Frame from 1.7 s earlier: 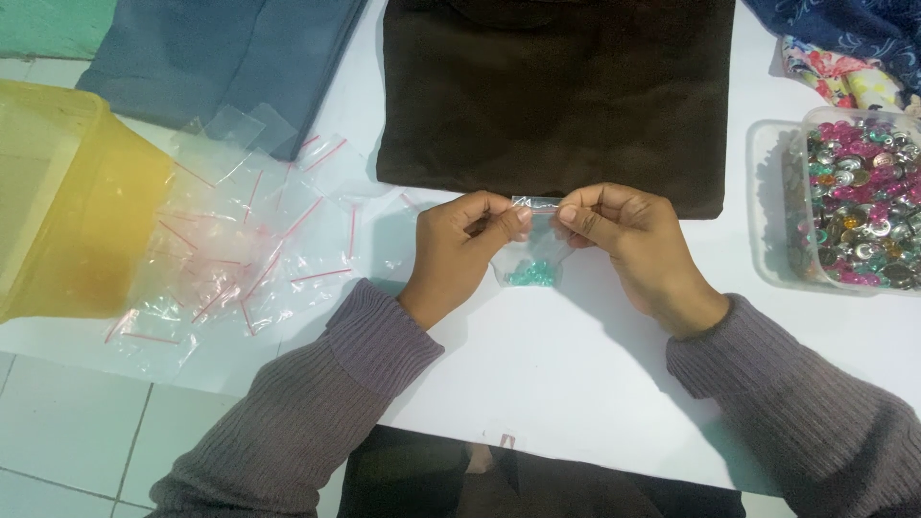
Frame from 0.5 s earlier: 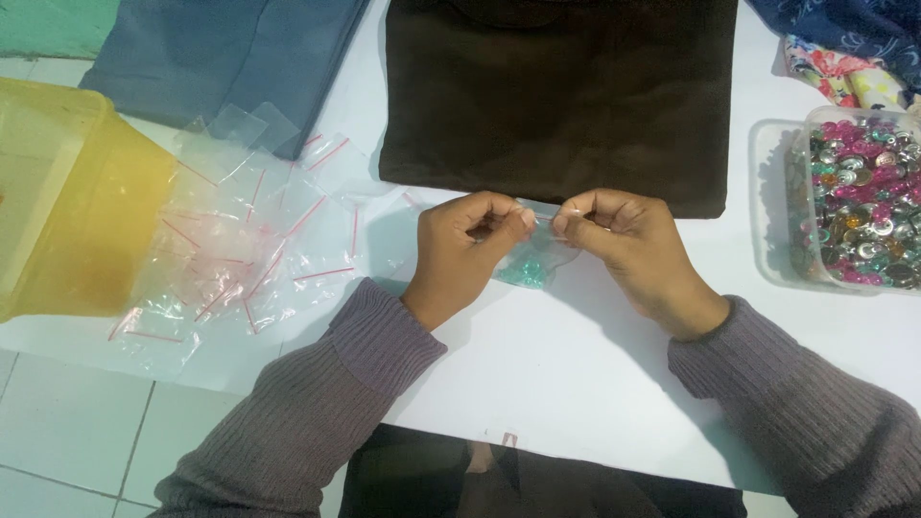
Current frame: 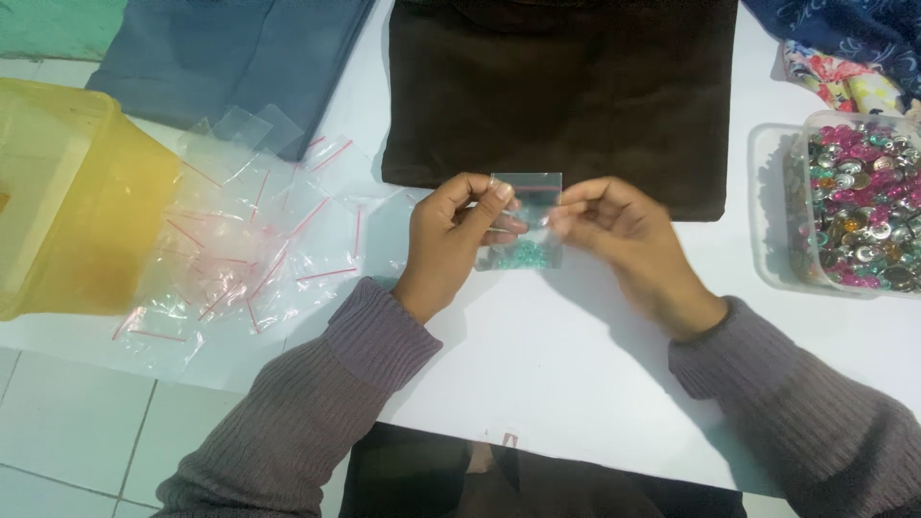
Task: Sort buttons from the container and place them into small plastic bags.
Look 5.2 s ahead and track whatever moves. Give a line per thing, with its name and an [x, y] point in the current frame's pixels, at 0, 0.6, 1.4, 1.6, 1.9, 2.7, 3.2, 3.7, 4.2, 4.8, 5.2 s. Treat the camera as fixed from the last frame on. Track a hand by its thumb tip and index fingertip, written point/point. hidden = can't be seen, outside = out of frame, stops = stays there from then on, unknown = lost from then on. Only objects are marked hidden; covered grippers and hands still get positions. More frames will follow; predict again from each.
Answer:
small zip bag filled with teal buttons: [525, 223] [526, 213] [17, 292] [251, 151] [434, 94] [456, 153] [451, 140] stops
left hand: [505, 189]/[510, 199] [538, 253]/[522, 218] [66, 287]/[27, 251] [226, 142]/[164, 80] [407, 85]/[404, 84] [438, 147]/[433, 147] [426, 79]/[434, 83] [472, 171]/[487, 165] [746, 227]/[741, 236] [859, 255]/[886, 268] [837, 253]/[872, 272]
right hand: [554, 229]/[559, 197] [530, 262]/[532, 235] [70, 255]/[90, 246] [299, 132]/[299, 132] [465, 77]/[457, 78] [486, 135]/[484, 127] [469, 67]/[444, 70] [519, 172]/[494, 155] [822, 214]/[828, 181] outside outside/[915, 242]

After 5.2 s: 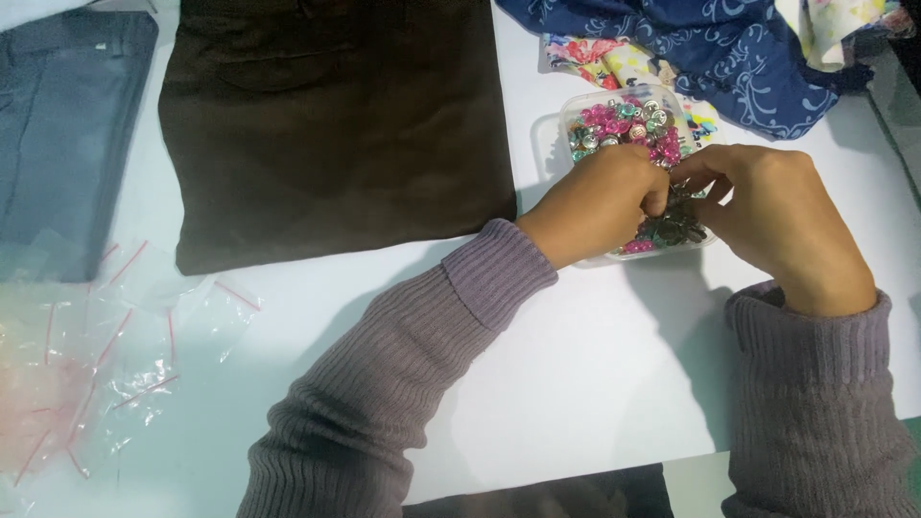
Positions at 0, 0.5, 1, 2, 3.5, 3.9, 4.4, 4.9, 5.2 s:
teal button: hidden hidden hidden [595, 199] [359, 314] [349, 318] stops
teal button: hidden hidden hidden [611, 180] [372, 311] stops
left hand: [619, 210]/[644, 221] [673, 242]/[641, 237] [667, 257]/[647, 251] [601, 206]/[577, 213] [351, 327]/[344, 308] [349, 331]/[337, 310] [603, 278]/[605, 258] [614, 223]/[637, 231] [614, 217]/[634, 227]
right hand: [709, 207]/[670, 185] [710, 202]/[676, 177] [726, 204]/[671, 170] [614, 187]/[610, 159] [377, 320]/[356, 303] [382, 320]/[361, 299] [607, 169]/[595, 163] [716, 215]/[681, 195] [717, 207]/[683, 204]

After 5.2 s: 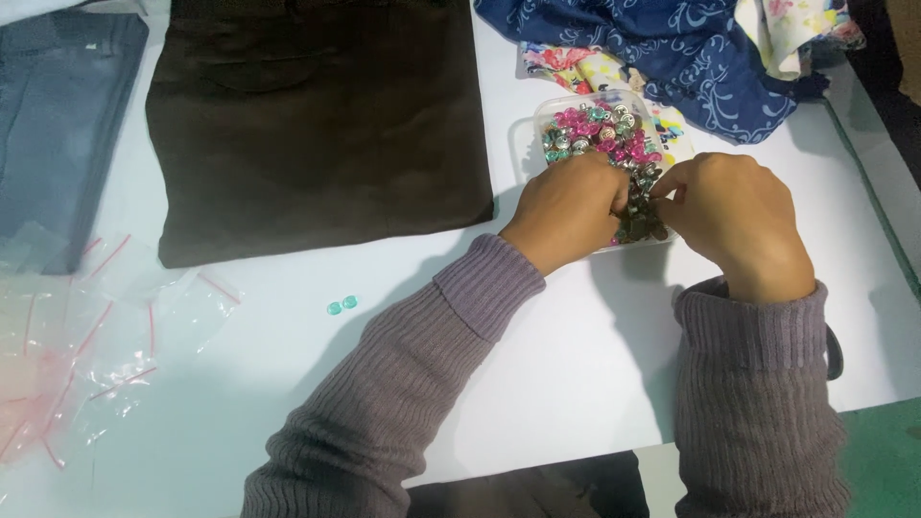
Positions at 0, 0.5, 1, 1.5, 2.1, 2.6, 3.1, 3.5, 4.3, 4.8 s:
teal button: hidden hidden hidden [353, 285] [325, 327] stops
left hand: [590, 216]/[608, 225] [610, 214]/[606, 222] [613, 188]/[605, 188] [354, 292]/[352, 285] [331, 334]/[323, 321] [337, 340]/[321, 338] [539, 250]/[547, 234] [567, 222]/[570, 209] [549, 218]/[564, 220] [573, 156]/[547, 168]
right hand: [686, 206]/[655, 205] [669, 211]/[655, 214] [675, 154]/[675, 155] [418, 312]/[415, 294] [355, 323]/[346, 315] [366, 325]/[354, 310] [574, 189]/[555, 176] [632, 189]/[637, 185] [636, 195]/[631, 192] [600, 153]/[615, 141]

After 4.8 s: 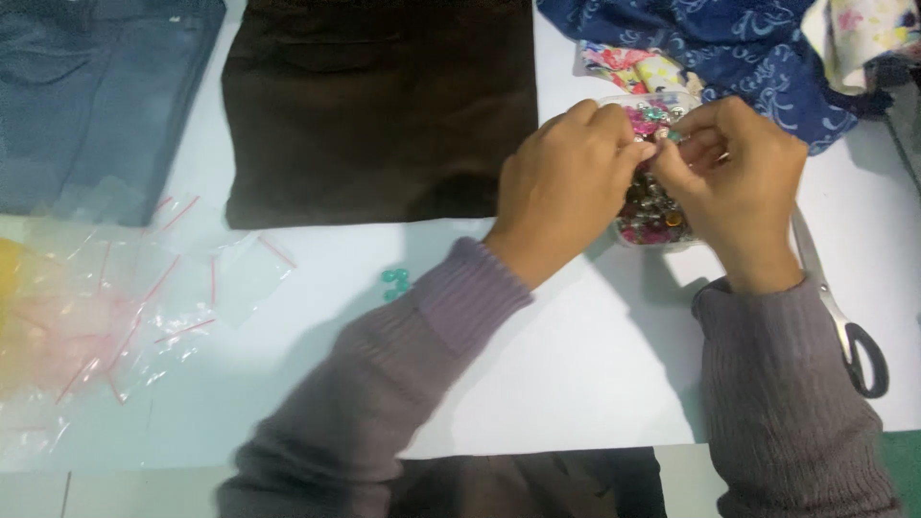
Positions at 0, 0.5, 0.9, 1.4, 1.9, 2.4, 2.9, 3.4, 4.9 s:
teal button: [671, 137] [426, 316] [405, 308] stops
left hand: [643, 144]/[613, 156] [383, 312]/[372, 305] [396, 315]/[386, 306] [410, 324]/[388, 341] [643, 214]/[644, 212] [603, 158]/[622, 143] [606, 162]/[624, 140] [618, 161]/[633, 129] [394, 328]/[385, 320]
right hand: [664, 146]/[681, 135] [419, 323]/[421, 313] [402, 314]/[403, 299] [422, 306]/[420, 287] [708, 172]/[709, 169] [706, 196]/[711, 181] [654, 124]/[641, 102] [669, 121]/[657, 101] [412, 329]/[399, 313]

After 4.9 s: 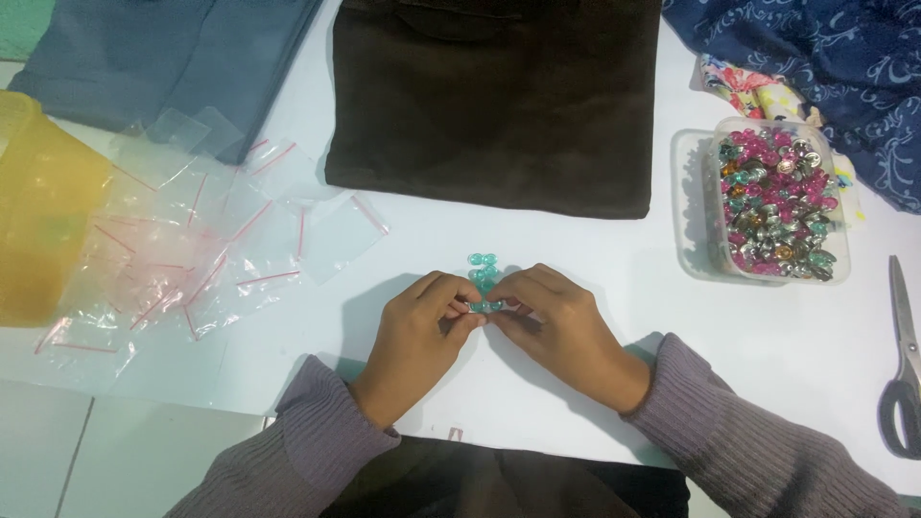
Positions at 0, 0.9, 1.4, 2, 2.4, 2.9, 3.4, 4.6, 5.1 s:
clear zip bag with red seal: hidden hidden hidden [161, 303] [174, 298] [156, 302] [111, 293] [447, 207] [458, 223]
left hand: [480, 314]/[475, 304] [428, 315]/[418, 309] [248, 318]/[237, 298] [170, 305]/[150, 281] [164, 307]/[148, 286] [131, 302]/[122, 291] [130, 262]/[90, 253] [464, 197]/[449, 208] [464, 244]/[441, 196]
right hand: [499, 318]/[490, 300] [476, 314]/[472, 299] [286, 332]/[280, 312] [191, 297]/[165, 273] [192, 283]/[192, 276] [176, 291]/[155, 269] [152, 255]/[117, 250] [467, 202]/[463, 197] [479, 204]/[474, 209]

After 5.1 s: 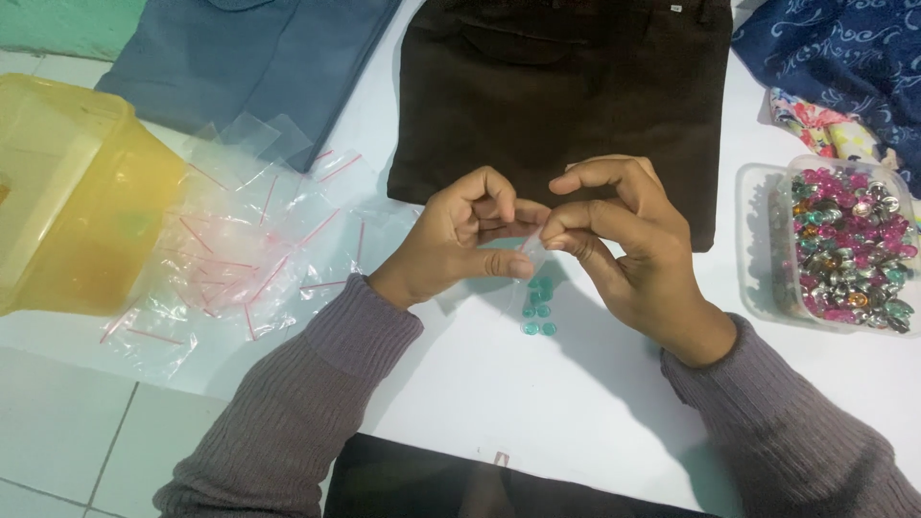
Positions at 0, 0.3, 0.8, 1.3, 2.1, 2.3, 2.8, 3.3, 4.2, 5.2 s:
clear zip bag with red seal: [530, 248] [524, 234] [537, 240] [524, 230] [512, 219] [516, 220] [518, 225] [522, 237] [505, 209] [511, 228]
teal button: [547, 283] [547, 283] [547, 283] [547, 283] [547, 283] [547, 283] [547, 283] [547, 283] [547, 283] [578, 247]
teal button: [548, 328] [548, 328] [548, 328] [548, 328] [551, 326] [572, 284] [546, 219] hidden hidden hidden
left hand: [535, 270]/[512, 218] [525, 253]/[505, 216] [548, 285]/[540, 224] [542, 260]/[538, 214] [540, 247]/[532, 201] [541, 244]/[537, 196] [543, 246]/[534, 200] [557, 277]/[542, 198] [526, 237]/[522, 180] [544, 264]/[539, 194]
right hand: [552, 230]/[547, 235] [549, 245]/[542, 241] [530, 261]/[527, 257] [576, 238]/[564, 212] [551, 340]/[550, 321] [567, 296]/[574, 282] [543, 224]/[570, 209] [540, 233]/[553, 155] [566, 289]/[541, 265] [579, 259]/[582, 238]

